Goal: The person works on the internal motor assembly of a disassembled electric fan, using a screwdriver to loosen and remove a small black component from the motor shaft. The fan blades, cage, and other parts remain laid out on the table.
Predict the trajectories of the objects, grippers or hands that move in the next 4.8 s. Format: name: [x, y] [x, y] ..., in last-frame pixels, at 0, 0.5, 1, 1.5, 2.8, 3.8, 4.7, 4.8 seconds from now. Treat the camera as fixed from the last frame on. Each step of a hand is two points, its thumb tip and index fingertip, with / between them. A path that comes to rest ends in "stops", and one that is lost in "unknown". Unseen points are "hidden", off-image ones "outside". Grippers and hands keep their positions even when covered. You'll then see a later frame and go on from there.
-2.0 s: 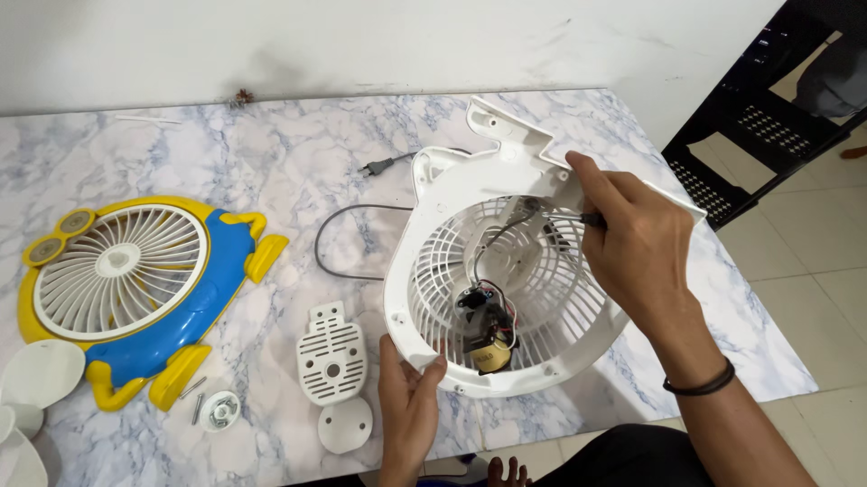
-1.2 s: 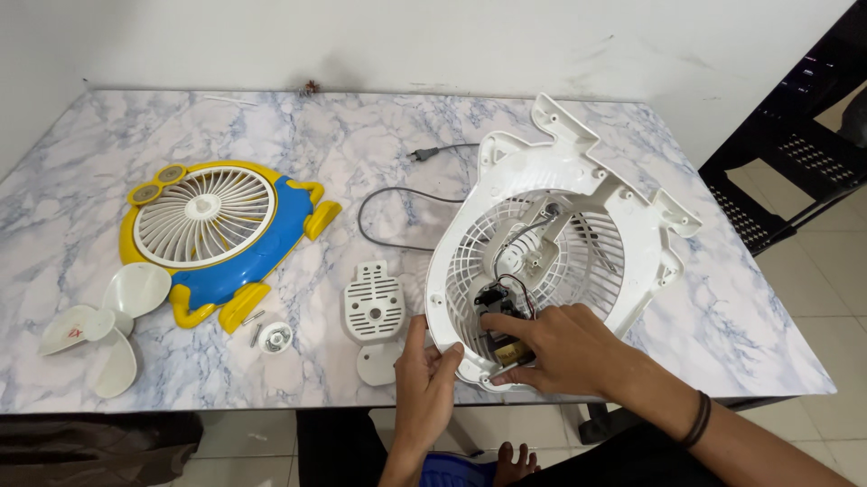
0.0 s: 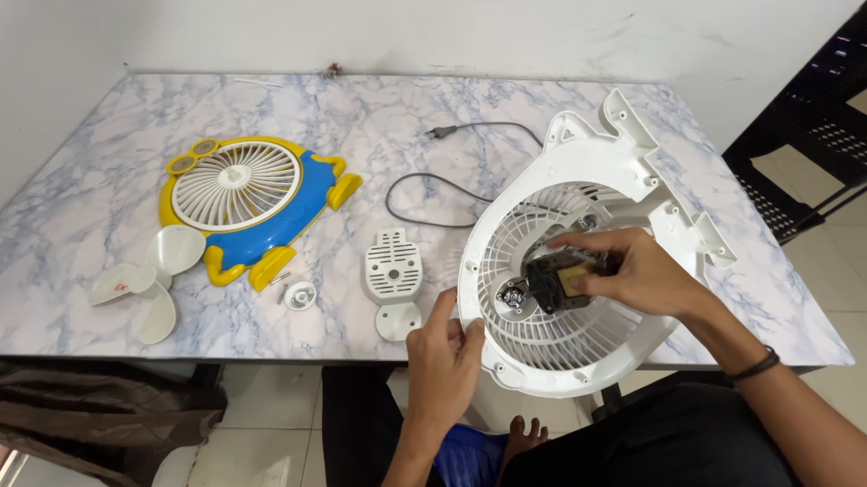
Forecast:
white fan housing with rear grille: [576, 264] [571, 273] [570, 277] [570, 277] [525, 266] stops
black fan motor with yellow coil: [561, 283] [558, 276] [555, 279] [553, 281] [517, 276] [528, 276] [512, 285] [512, 287]
black-handled screwdriver: [585, 254] [581, 246] [582, 252] [576, 254] [590, 246] [560, 271] [510, 267] [510, 268]
left hand: [480, 321]/[474, 288] [474, 314]/[477, 285] [473, 313]/[473, 276] [472, 314]/[474, 281] [426, 238]/[415, 210] [493, 299]/[517, 256] [476, 284]/[487, 270] [476, 283]/[485, 272]
right hand: [568, 288]/[545, 248] [575, 262]/[552, 252] [561, 273]/[560, 252] [558, 273]/[554, 252] [575, 263]/[577, 241] [551, 283]/[548, 267] [521, 280]/[535, 270] [522, 280]/[534, 272]

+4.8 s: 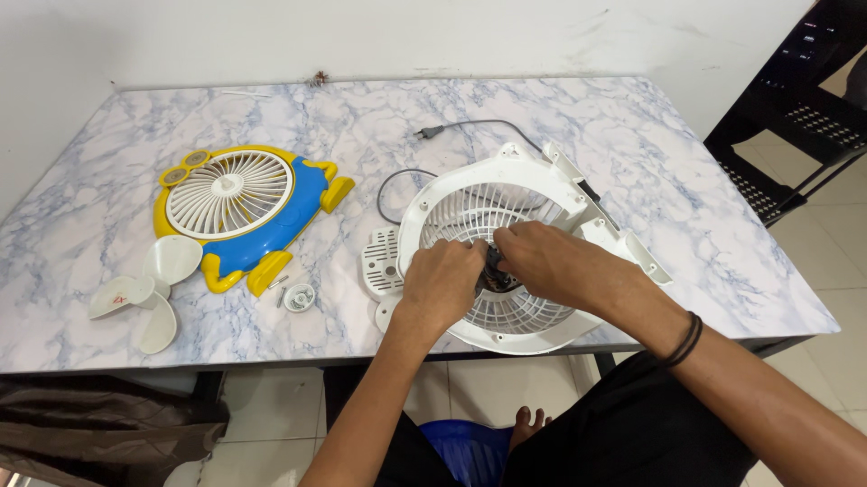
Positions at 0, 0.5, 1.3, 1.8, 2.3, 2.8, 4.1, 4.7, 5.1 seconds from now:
black-handled screwdriver: [493, 254] [497, 251] [530, 243] [528, 239] [506, 248] [510, 249] [522, 243] [516, 255] [520, 247]
left hand: [462, 272]/[471, 261] [461, 269]/[487, 251] [515, 272]/[522, 259] [516, 270]/[518, 255] [518, 278]/[508, 258] [514, 286]/[512, 257] [515, 277]/[514, 265] [516, 291]/[500, 264] [517, 291]/[510, 260]
right hand: [505, 265]/[516, 257] [500, 263]/[509, 252] [507, 250]/[544, 239] [511, 248]/[528, 243] [526, 258]/[506, 250] [513, 262]/[513, 250] [513, 257]/[517, 238] [520, 261]/[500, 247] [509, 261]/[514, 238]

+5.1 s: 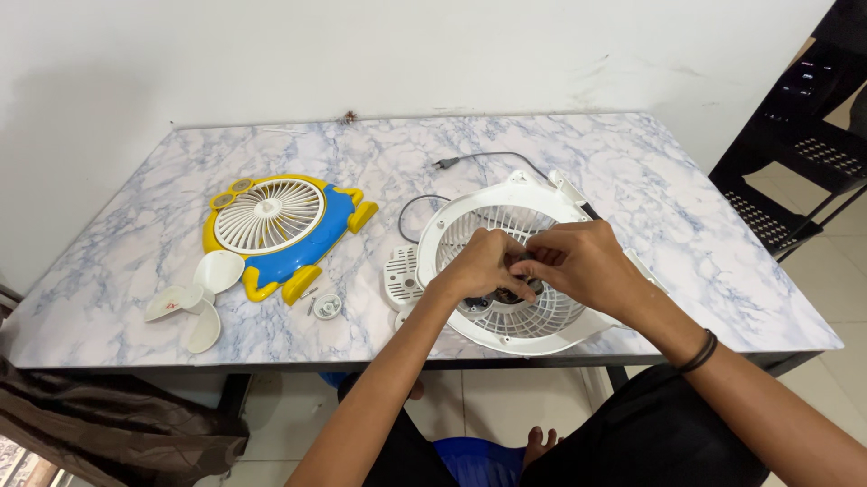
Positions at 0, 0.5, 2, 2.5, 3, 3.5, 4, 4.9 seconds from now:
left hand: [529, 301]/[522, 273] [523, 280]/[533, 266] [532, 293]/[527, 266] [533, 293]/[520, 268] [523, 286]/[528, 272] [525, 297]/[525, 271] [533, 304]/[537, 264] [530, 272]/[533, 252]
right hand: [520, 270]/[524, 249] [530, 260]/[532, 248] [539, 270]/[518, 252] [535, 265]/[529, 248] [533, 267]/[524, 247] [545, 267]/[520, 258] [529, 274]/[522, 254] [546, 252]/[542, 237]

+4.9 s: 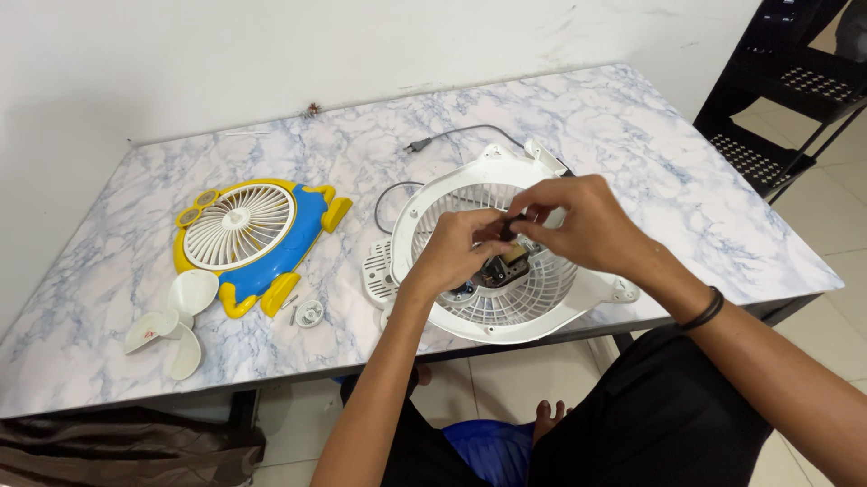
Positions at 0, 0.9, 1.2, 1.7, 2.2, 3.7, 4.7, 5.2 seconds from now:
black-handled screwdriver: [513, 226] [511, 240] stops
left hand: [509, 249]/[510, 228] [513, 278]/[506, 258] [510, 278]/[503, 259] [512, 280]/[514, 255] [507, 271]/[507, 251] [512, 275]/[499, 239] [509, 279]/[496, 239] [511, 281]/[501, 234]
right hand: [519, 227]/[513, 212] [514, 247]/[512, 230] [511, 248]/[509, 231] [516, 254]/[510, 234] [518, 256]/[498, 228] [512, 259]/[496, 237] stops

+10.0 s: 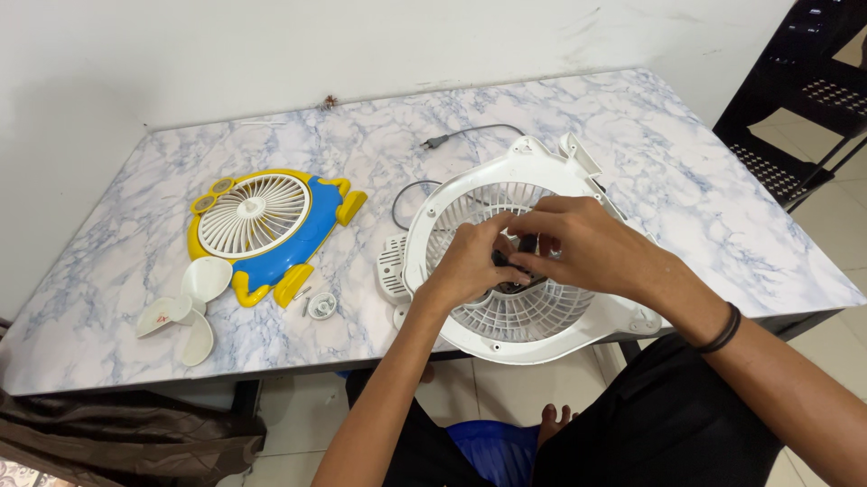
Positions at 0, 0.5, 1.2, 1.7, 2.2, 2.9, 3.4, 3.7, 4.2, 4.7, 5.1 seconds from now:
left hand: [524, 281]/[520, 226] [528, 276]/[520, 254] [527, 277]/[523, 250] [530, 278]/[526, 249] [529, 274]/[527, 244] [530, 277]/[530, 257] [529, 275]/[527, 250] [531, 279]/[517, 255] [528, 279]/[519, 250] [535, 276]/[512, 257] [534, 279]/[521, 259]

